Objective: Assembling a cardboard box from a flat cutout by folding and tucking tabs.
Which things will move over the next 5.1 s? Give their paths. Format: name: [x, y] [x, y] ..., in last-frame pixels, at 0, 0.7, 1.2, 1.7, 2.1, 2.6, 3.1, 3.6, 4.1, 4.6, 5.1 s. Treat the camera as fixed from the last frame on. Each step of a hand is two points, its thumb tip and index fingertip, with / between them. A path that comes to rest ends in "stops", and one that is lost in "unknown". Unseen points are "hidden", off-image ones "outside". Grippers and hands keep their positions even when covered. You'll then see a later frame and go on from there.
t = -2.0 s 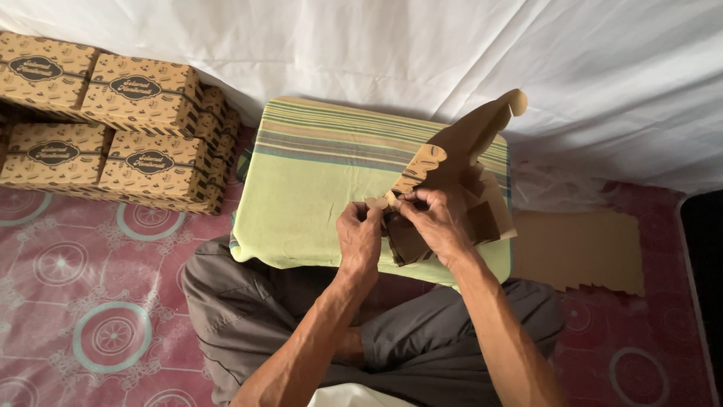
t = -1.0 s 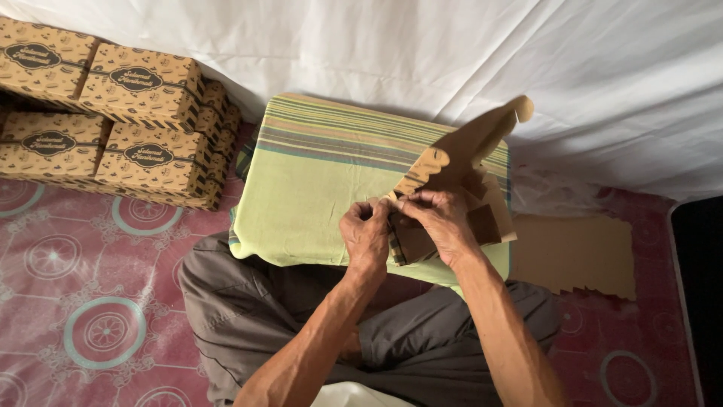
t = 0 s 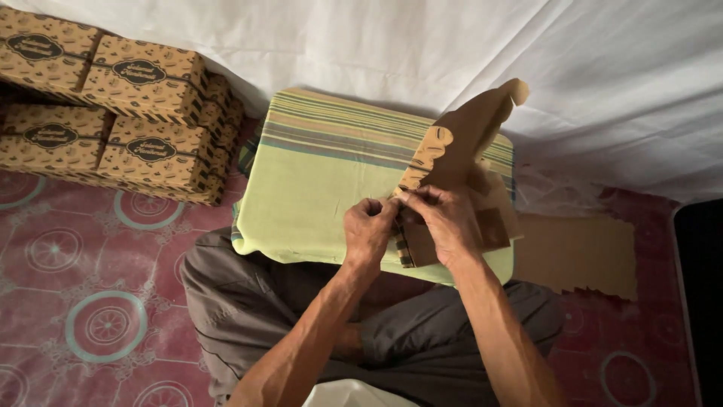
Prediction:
brown cardboard box with scalloped lid: [459, 181] [462, 183] [461, 182] [463, 183] [462, 181] [462, 184] [455, 181] [457, 185] [393, 151] [385, 143] [388, 137]
left hand: [396, 203]/[391, 216] [397, 203]/[386, 212] [394, 206]/[390, 217] [393, 203]/[392, 216] [398, 203]/[393, 217] [399, 205]/[393, 219] [391, 199]/[391, 215] [411, 207]/[393, 219] [332, 157]/[328, 155] [375, 171]/[353, 153] [418, 216]/[406, 221]
right hand: [396, 196]/[403, 197] [400, 197]/[405, 201] [399, 197]/[404, 203] [397, 198]/[406, 206] [404, 197]/[409, 201] [405, 198]/[410, 203] [403, 202]/[403, 199] [406, 208]/[411, 197] [459, 213]/[458, 204] [438, 216]/[437, 218] [440, 224]/[433, 223]

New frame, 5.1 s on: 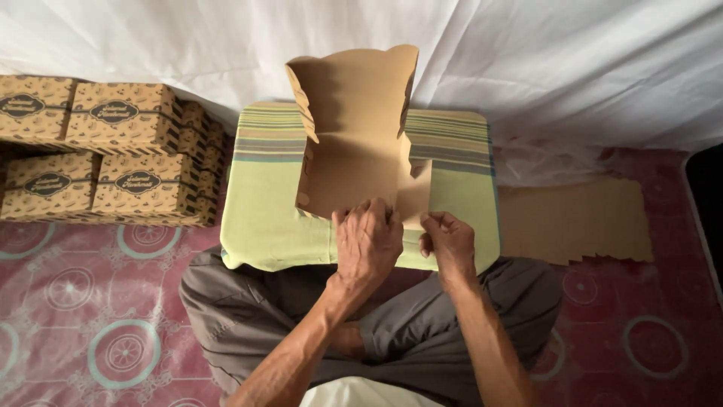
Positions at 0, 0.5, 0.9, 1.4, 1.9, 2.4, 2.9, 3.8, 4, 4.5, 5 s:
right hand: [425, 220]/[419, 220] [418, 223]/[411, 226] [413, 223]/[420, 229] [411, 222]/[417, 224] [406, 213]/[411, 209] [404, 220]/[408, 216] [403, 220]/[407, 218] [393, 218]/[402, 218] stops

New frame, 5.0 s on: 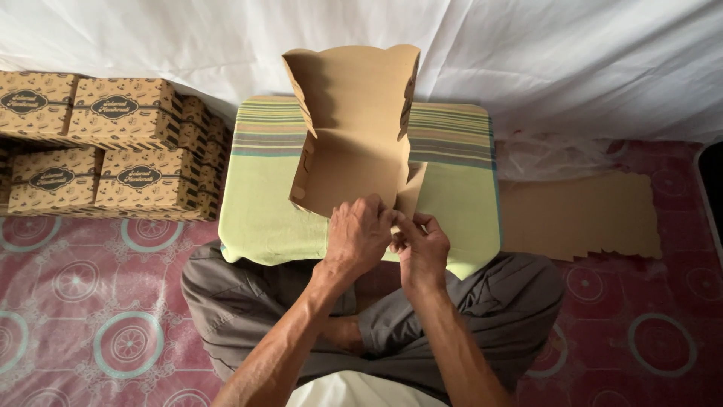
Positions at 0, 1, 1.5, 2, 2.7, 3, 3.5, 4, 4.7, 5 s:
brown cardboard box with scalloped lid: [356, 136] [355, 142] [351, 139] [351, 139] [358, 141] [361, 143] [360, 147] [363, 152] [366, 155] [373, 160]
left hand: [387, 214]/[379, 226] [380, 216]/[379, 217] [396, 226]/[385, 222] [398, 225]/[383, 221] [400, 215]/[389, 217] [396, 220]/[384, 222] [395, 222]/[387, 228] [398, 231]/[388, 238] [395, 239]/[378, 243] [383, 234]/[378, 239]
right hand: [396, 215]/[405, 217] [397, 220]/[404, 221] [403, 221]/[407, 221] [404, 224]/[401, 228] [405, 218]/[402, 227] [403, 216]/[397, 235] [425, 218]/[408, 202] [409, 220]/[387, 221] [412, 248]/[384, 250] [403, 250]/[380, 253]

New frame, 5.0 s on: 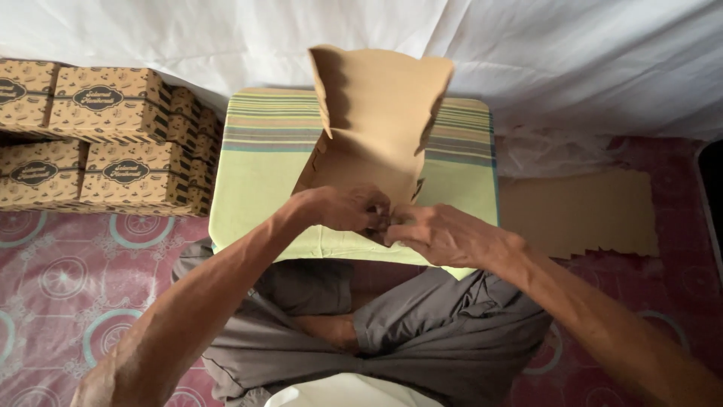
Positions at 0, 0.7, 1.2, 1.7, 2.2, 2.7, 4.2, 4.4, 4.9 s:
brown cardboard box with scalloped lid: [372, 146] [385, 149] [389, 148] [364, 160] [384, 148] [338, 169] [337, 173] [338, 173] [349, 180]
left hand: [383, 222]/[377, 226] [350, 198]/[349, 195] [318, 173]/[294, 187] [308, 187]/[292, 190] [418, 177]/[401, 180] [386, 179]/[381, 176] [377, 179]/[379, 177] [378, 178]/[379, 178] [383, 187]/[384, 187]
right hand: [403, 238]/[379, 241] [409, 232]/[388, 241] [397, 234]/[375, 244] [402, 238]/[395, 216] [404, 223]/[411, 210] [400, 190]/[400, 173] [386, 186]/[396, 179] [398, 191]/[408, 187] [414, 198]/[420, 193]

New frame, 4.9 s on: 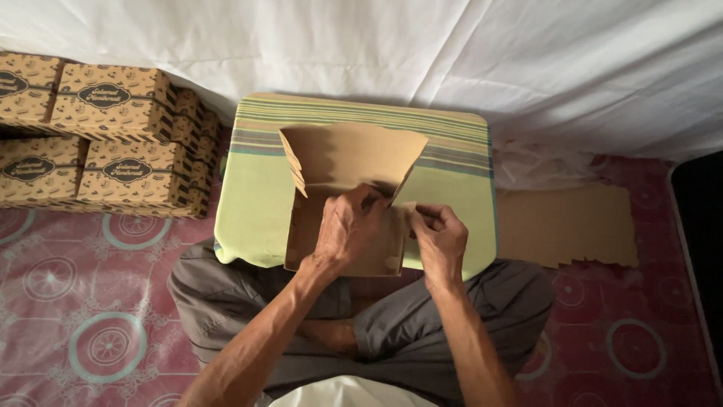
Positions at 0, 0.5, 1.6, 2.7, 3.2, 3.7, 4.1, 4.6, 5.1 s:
brown cardboard box with scalloped lid: [348, 194] [350, 200] [344, 192] [345, 192] [342, 194] [340, 195] [333, 191] [343, 191] [361, 194]
left hand: [384, 203]/[383, 202] [384, 207]/[384, 202] [386, 208]/[384, 207] [389, 209]/[385, 208] [392, 212]/[387, 212] [385, 207]/[383, 206] [377, 206]/[376, 209] [376, 210]/[371, 211] [308, 212]/[288, 222]
right hand: [410, 214]/[415, 209] [405, 212]/[407, 207] [399, 211]/[407, 203] [393, 209]/[403, 204] [393, 209]/[403, 205] [396, 207]/[403, 205] [403, 222]/[397, 216] [386, 219]/[391, 207] [402, 199]/[406, 209]

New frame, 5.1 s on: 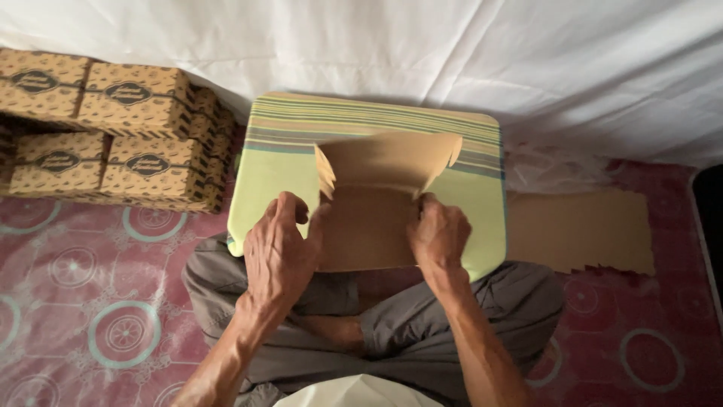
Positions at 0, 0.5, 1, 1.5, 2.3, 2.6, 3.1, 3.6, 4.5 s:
left hand: [324, 212]/[304, 221] [328, 201]/[317, 203] [350, 159]/[317, 101] [308, 144]/[326, 126] [325, 157]/[363, 153] [326, 156]/[351, 137] [301, 155]/[316, 135] [317, 139]/[333, 96] [300, 144]/[300, 132]
right hand: [415, 203]/[419, 213] [416, 201]/[422, 213] [423, 167]/[452, 116] [451, 148]/[436, 131] [424, 158]/[401, 159] [431, 166]/[402, 146] [453, 155]/[459, 145] [454, 158]/[452, 144] [457, 149]/[457, 143]

